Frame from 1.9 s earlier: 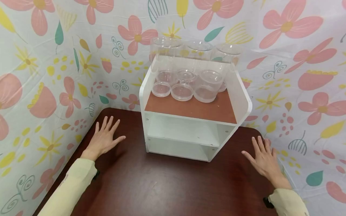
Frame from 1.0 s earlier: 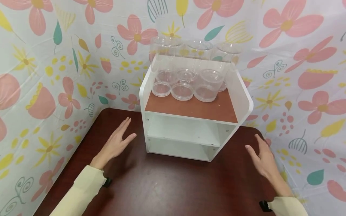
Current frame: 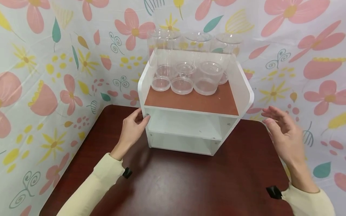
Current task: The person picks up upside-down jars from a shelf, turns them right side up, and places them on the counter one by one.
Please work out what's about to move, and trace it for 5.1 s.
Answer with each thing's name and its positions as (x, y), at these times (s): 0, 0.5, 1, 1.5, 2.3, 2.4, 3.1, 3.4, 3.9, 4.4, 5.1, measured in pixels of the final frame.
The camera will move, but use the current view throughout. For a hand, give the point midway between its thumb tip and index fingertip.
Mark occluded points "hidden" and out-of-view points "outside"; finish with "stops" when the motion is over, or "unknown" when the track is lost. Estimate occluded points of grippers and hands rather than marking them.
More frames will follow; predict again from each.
short frosted plastic jar: (208, 79) (208, 79) (208, 79) (208, 79) (208, 79) (208, 79) (208, 78) (207, 78) (207, 78) (208, 79) (218, 85)
right hand: (273, 113) (275, 101) (268, 86) (250, 77) (223, 78) (222, 77) (214, 72) (214, 71) (216, 69) (217, 70) (230, 75)

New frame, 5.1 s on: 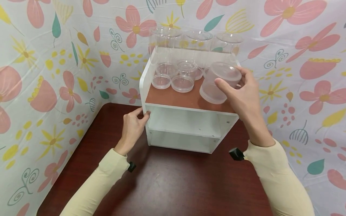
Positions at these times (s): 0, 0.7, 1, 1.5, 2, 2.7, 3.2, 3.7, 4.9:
short frosted plastic jar: (220, 83) (241, 96) (249, 104) (255, 120) (248, 131) (230, 144) (217, 149) (209, 150) (196, 152)
left hand: (154, 110) (154, 110) (154, 110) (154, 110) (154, 110) (154, 110) (154, 110) (154, 110) (167, 136)
right hand: (231, 73) (255, 86) (264, 96) (270, 114) (264, 127) (244, 140) (230, 144) (222, 147) (209, 149)

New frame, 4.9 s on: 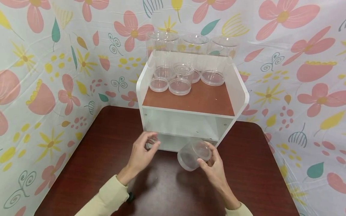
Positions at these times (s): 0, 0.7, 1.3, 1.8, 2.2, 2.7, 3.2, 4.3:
short frosted plastic jar: (194, 155) (190, 155) (186, 156) (181, 154) (177, 153) (172, 149) (165, 141) (173, 152)
left hand: (164, 138) (183, 157) (185, 159) (181, 158) (176, 154) (170, 148) (163, 140) (178, 148)
right hand: (206, 151) (202, 151) (198, 152) (203, 148) (229, 138) (235, 126) (233, 123) (231, 122)

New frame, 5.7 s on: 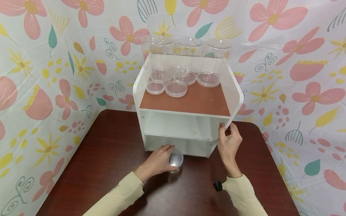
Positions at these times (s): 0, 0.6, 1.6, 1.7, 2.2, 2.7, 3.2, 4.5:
left hand: (182, 157) (183, 159) (180, 142) (179, 138) (156, 92) (146, 51) (152, 40) (158, 38)

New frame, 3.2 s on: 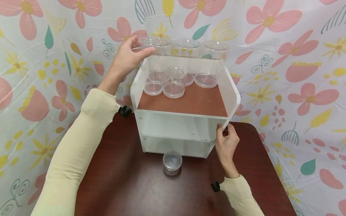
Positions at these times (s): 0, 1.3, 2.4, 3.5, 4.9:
tall narrow clear plastic jar: (151, 66) (150, 65) (137, 61) (135, 94) (150, 134)
left hand: (150, 42) (155, 39) (127, 29) (118, 67) (133, 117)

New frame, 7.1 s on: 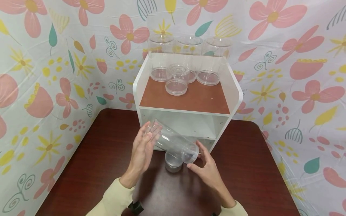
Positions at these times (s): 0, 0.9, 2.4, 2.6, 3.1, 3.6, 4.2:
tall narrow clear plastic jar: (174, 142) (176, 145) (213, 141) (218, 140) (220, 142) (214, 144) (203, 151)
left hand: (156, 128) (158, 131) (145, 117) (146, 115) (149, 112) stops
right hand: (198, 152) (195, 154) (240, 142) (243, 139) (240, 138) (228, 138) (214, 143)

